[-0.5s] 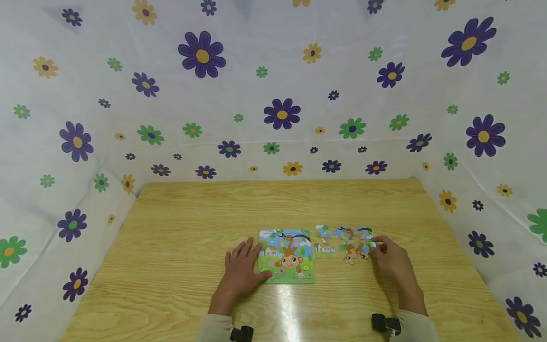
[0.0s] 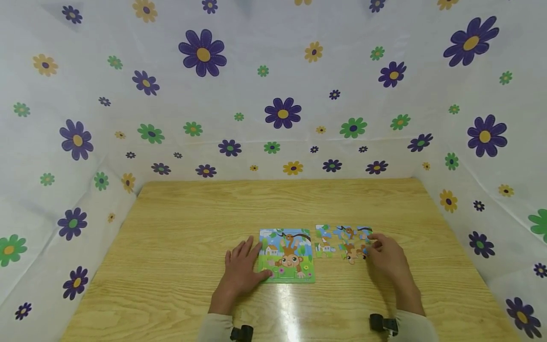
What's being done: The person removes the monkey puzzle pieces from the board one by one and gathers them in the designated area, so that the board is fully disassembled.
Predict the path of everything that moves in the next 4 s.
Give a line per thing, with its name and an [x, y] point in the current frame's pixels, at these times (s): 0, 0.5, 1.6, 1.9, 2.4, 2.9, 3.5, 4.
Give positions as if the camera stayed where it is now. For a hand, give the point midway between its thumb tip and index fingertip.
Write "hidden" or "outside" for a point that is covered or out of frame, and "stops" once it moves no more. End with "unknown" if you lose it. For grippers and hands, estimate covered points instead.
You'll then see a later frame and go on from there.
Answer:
green flowered puzzle corner piece: [268, 268] [268, 268] [268, 268] [270, 268] [268, 267] [283, 263] [317, 267] [327, 271]
right hand: [365, 241] [336, 240] [275, 268] [276, 268] [275, 265] [290, 257] [322, 259] [330, 262]

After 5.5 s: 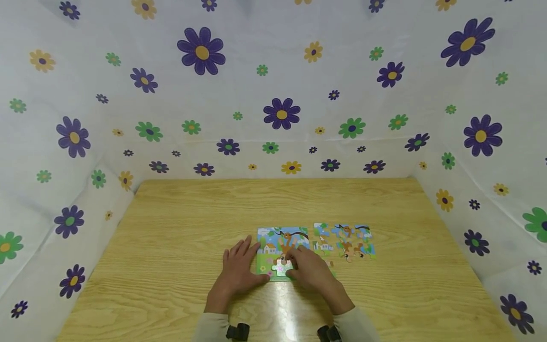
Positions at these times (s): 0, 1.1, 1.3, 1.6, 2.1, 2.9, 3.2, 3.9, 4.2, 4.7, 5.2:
green puzzle piece with monkey chin: [283, 268] [322, 266] [335, 266] [349, 271] [350, 272] stops
green puzzle corner piece with monkey ear: [302, 267] [302, 267] [302, 267] [302, 267] [302, 267] [302, 267] [302, 266] [310, 263] [337, 261] [367, 265] [370, 270]
right hand: [287, 264] [325, 255] [336, 256] [350, 260] [351, 261] [306, 260] [302, 264] [312, 258] [338, 251] [369, 254] [375, 260]

